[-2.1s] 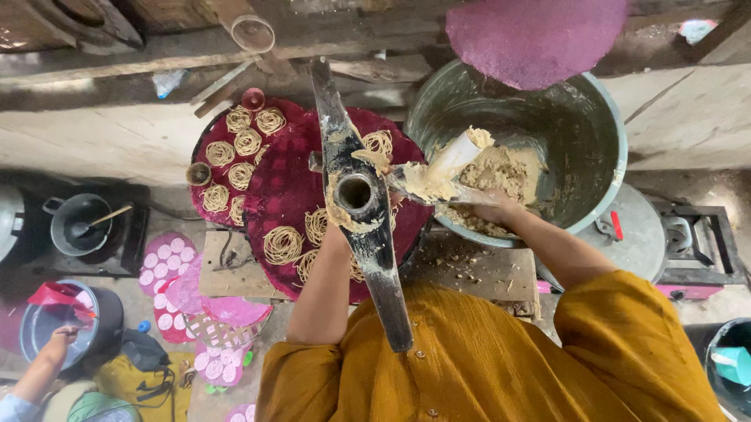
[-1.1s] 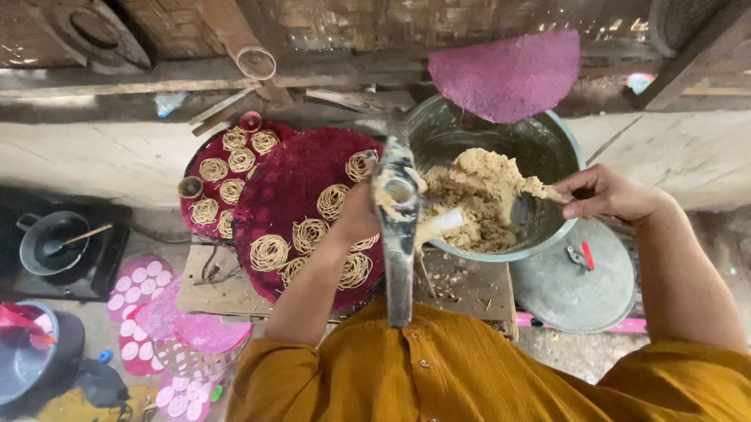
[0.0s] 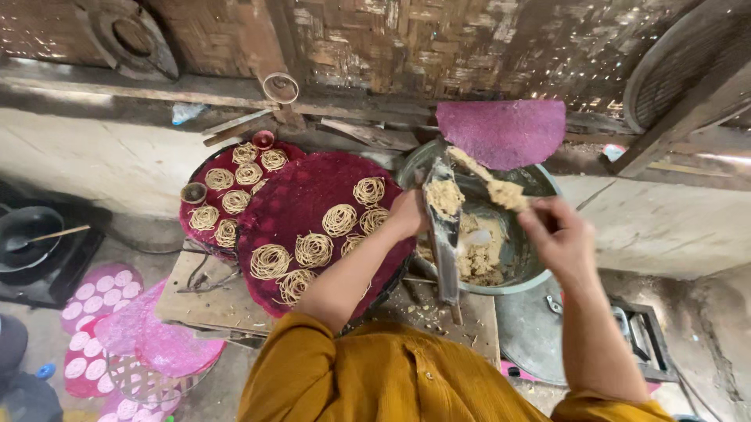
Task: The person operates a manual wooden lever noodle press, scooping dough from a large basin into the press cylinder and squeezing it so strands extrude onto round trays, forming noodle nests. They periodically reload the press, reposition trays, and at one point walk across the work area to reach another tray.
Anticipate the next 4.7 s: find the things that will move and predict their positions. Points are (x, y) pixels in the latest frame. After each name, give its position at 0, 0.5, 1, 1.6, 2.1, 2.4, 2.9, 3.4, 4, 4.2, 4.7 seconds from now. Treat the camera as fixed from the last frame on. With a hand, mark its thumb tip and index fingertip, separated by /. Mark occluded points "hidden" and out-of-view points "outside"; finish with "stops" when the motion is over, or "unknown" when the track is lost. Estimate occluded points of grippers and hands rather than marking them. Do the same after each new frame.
black two-handled press cylinder: (444, 205) (436, 205) (447, 208) (462, 203) (462, 186) (452, 171) (414, 141) (473, 206) (421, 172) (367, 156) (259, 199)
wooden press plunger with white piston: (467, 244) (441, 259) (442, 259) (470, 247) (477, 254) (481, 242) (480, 207) (501, 178) (459, 171) (451, 180) (353, 233)
dough-covered spatula with wooden handle: (512, 197) (509, 237) (504, 235) (516, 212) (533, 206) (523, 220) (513, 246) (539, 229) (549, 255) (511, 262) (511, 262)
left hand: (431, 209)/(427, 204) (435, 203)/(430, 196) (445, 200)/(439, 194) (457, 206)/(454, 198) (478, 199)/(490, 194) (458, 196)/(480, 176) (437, 161)/(444, 147) (470, 187)/(484, 171) (401, 150)/(425, 147) (395, 168)/(396, 150) (290, 227)/(297, 188)
right hand: (522, 218)/(534, 209) (498, 241)/(510, 236) (503, 241)/(514, 238) (536, 226)/(545, 222) (546, 219)/(552, 214) (541, 229)/(547, 222) (530, 254)/(536, 252) (545, 234)/(554, 236) (545, 252)/(557, 245) (541, 225)/(522, 216) (412, 254)/(362, 251)

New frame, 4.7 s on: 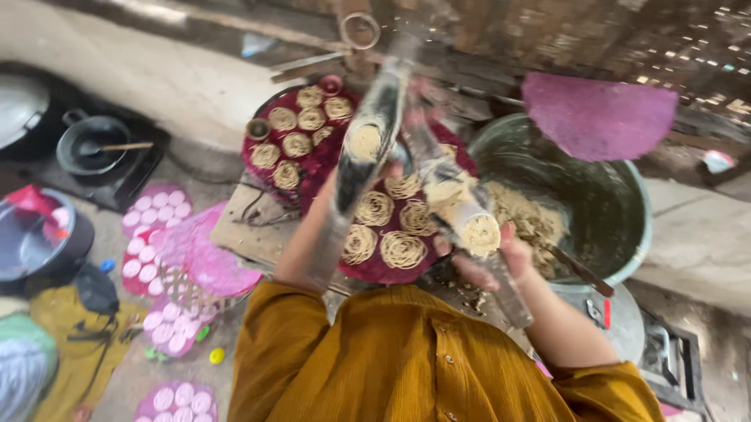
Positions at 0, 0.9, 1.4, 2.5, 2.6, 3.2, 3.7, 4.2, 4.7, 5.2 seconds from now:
black two-handled press cylinder: (366, 145) (323, 162) (245, 187) (337, 159) (340, 161) (336, 179) (317, 171) (303, 167) (341, 164) (330, 134)
wooden press plunger with white piston: (455, 202) (335, 127) (178, 171) (365, 138) (376, 142) (358, 159) (345, 159) (336, 164) (368, 158) (346, 118)
large round maroon tray: (393, 202) (393, 202) (381, 188) (406, 196) stops
left hand: (392, 183)/(410, 140) (334, 179)/(328, 157) (247, 178)/(229, 150) (342, 177)/(338, 157) (331, 166)/(340, 121) (228, 83)/(275, 58) (202, 74)/(253, 42) (195, 76)/(245, 44) (252, 79)/(293, 55) (228, 42)/(266, 20)
right hand: (513, 237)/(451, 223) (348, 202)/(354, 137) (437, 238)/(461, 218) (394, 194)/(387, 191) (404, 194)/(391, 195) (405, 187)/(398, 210) (404, 197)/(403, 208) (391, 205)/(395, 213) (425, 191)/(422, 199) (387, 136)/(388, 162)

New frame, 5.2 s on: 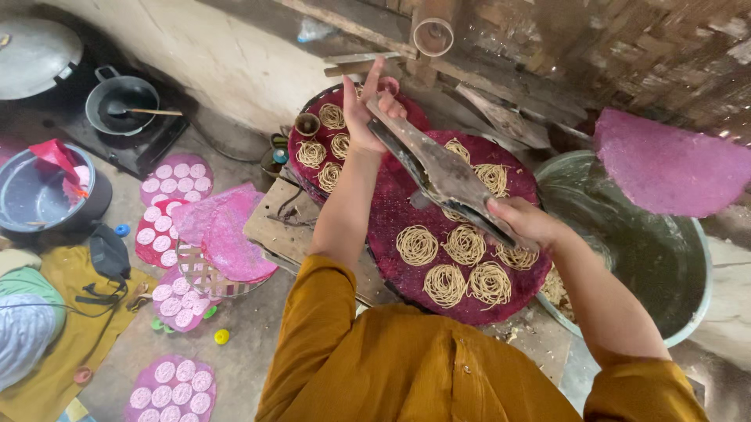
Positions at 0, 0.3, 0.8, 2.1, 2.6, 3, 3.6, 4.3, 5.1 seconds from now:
black two-handled press cylinder: (428, 188) (422, 170) (421, 170) (427, 139) (434, 140) (416, 128) (434, 147) (456, 123) (653, 320)
wooden press plunger with white piston: (451, 173) (451, 163) (450, 163) (449, 128) (454, 122) (435, 112) (453, 132) (479, 108) (700, 317)
left hand: (340, 76)/(382, 56) (333, 66)/(377, 41) (330, 62)/(376, 37) (337, 29)/(379, 5) (332, 24)/outside (310, 11)/outside (354, 37)/(397, 18) (362, 38)/(412, 30) (643, 317)/(634, 311)
right hand: (492, 201)/(479, 221) (496, 197)/(491, 209) (497, 201)/(492, 198) (486, 150)/(488, 164) (495, 147)/(492, 153) (477, 141)/(476, 140) (490, 164)/(489, 162) (509, 153)/(502, 155) (716, 343)/(741, 308)

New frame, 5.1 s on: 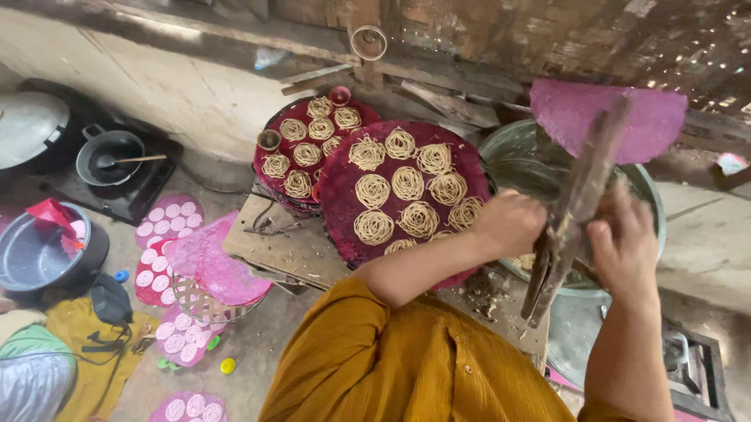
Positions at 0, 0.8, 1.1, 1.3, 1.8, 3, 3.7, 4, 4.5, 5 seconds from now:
black two-handled press cylinder: (554, 223) (572, 244) (572, 247) (541, 203) (503, 176) (522, 173) (473, 178) (513, 198) (509, 199) (491, 207)
wooden press plunger with white piston: (581, 205) (661, 302) (720, 251) (648, 223) (603, 185) (616, 176) (562, 212) (557, 245) (554, 242) (538, 245)
dough-covered spatula with wooden handle: (587, 270) (587, 270) (587, 270) (587, 270) (615, 261) hidden (613, 240) (614, 234) (635, 242) (610, 238)
left hand: (545, 223)/(538, 219) (557, 256)/(550, 247) (574, 260)/(577, 238) (585, 231)/(589, 192) (549, 190)/(551, 152) (560, 191)/(563, 159) (510, 165)/(515, 164) (521, 196)/(525, 192) (522, 211)/(526, 193) (494, 232)/(483, 182)
right hand: (595, 223)/(611, 189) (735, 260)/(726, 265) outside (663, 252)/(672, 239) (601, 255)/(609, 255) (547, 234)/(541, 231) (620, 248)/(610, 246) (639, 248)/(630, 241) (636, 243)/(632, 245) (594, 239)/(587, 233)

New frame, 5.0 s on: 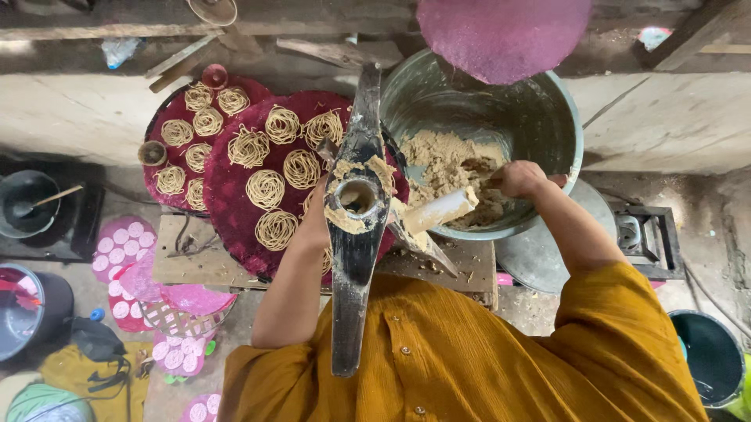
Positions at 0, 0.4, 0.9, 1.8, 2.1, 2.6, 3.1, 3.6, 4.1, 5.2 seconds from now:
black two-handled press cylinder: (357, 198) (352, 202) (357, 187) (457, 173) (447, 167) (444, 164) (435, 162) (450, 154) (456, 154) (446, 163)
wooden press plunger with white piston: (413, 225) (412, 229) (402, 230) (440, 219) (436, 212) (438, 214) (451, 215) (477, 222) (453, 202) (466, 200)
dough-covered spatula with wooden handle: (505, 179) (483, 193) (525, 185) (566, 144) (533, 174) (558, 158) (527, 171) (486, 175) (507, 188) (544, 163)
left hand: (362, 227)/(345, 171) (359, 224)/(341, 175) (372, 204)/(367, 183) (447, 176)/(444, 164) (432, 168)/(433, 160) (433, 167)/(428, 156) (429, 162)/(426, 154) (435, 161)/(429, 146) (436, 148)/(429, 135) (436, 167)/(432, 159)
right hand: (487, 187)/(483, 179) (475, 204)/(472, 197) (542, 195)/(534, 186) (569, 162)/(564, 133) (506, 186)/(489, 172) (556, 170)/(574, 153) (536, 173)/(514, 160) (505, 195)/(508, 186) (510, 197)/(525, 186) (552, 171)/(559, 160)

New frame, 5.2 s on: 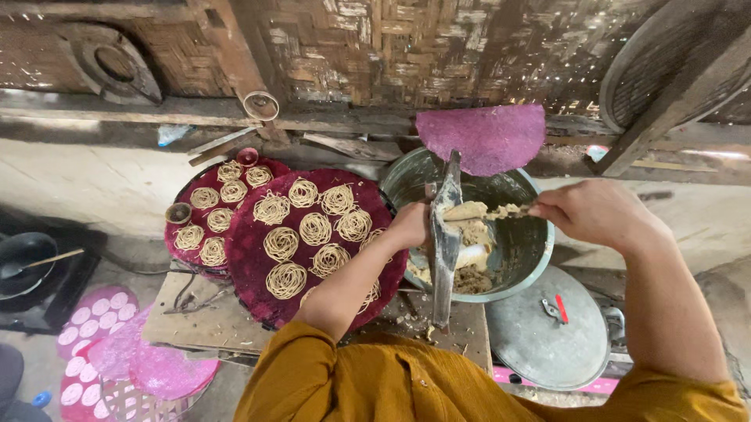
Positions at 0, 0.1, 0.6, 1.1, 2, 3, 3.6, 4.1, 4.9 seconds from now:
black two-handled press cylinder: (446, 223) (446, 222) (417, 209) (420, 210) (398, 208) (287, 286) (224, 259) (165, 216) (145, 221)
wooden press plunger with white piston: (465, 256) (466, 255) (441, 247) (444, 268) (425, 278) (339, 265) (253, 241) (140, 204) (165, 194)
dough-covered spatula with wooden handle: (528, 210) (510, 206) (545, 193) (493, 237) (483, 259) (400, 299) hidden hidden hidden
left hand: (438, 225)/(434, 219) (438, 225)/(434, 221) (416, 209)/(409, 198) (422, 208)/(414, 197) (397, 212)/(398, 209) (297, 296)/(293, 259) (231, 278)/(226, 253) (178, 233)/(172, 210) (26, 165)/(45, 138)
right hand: (535, 215)/(539, 210) (513, 210)/(527, 206) (533, 199)/(546, 199) (499, 244)/(506, 237) (491, 266)/(500, 257) (356, 259)/(333, 261) (244, 273)/(264, 197) (152, 264)/(163, 172) (219, 208)/(234, 225)

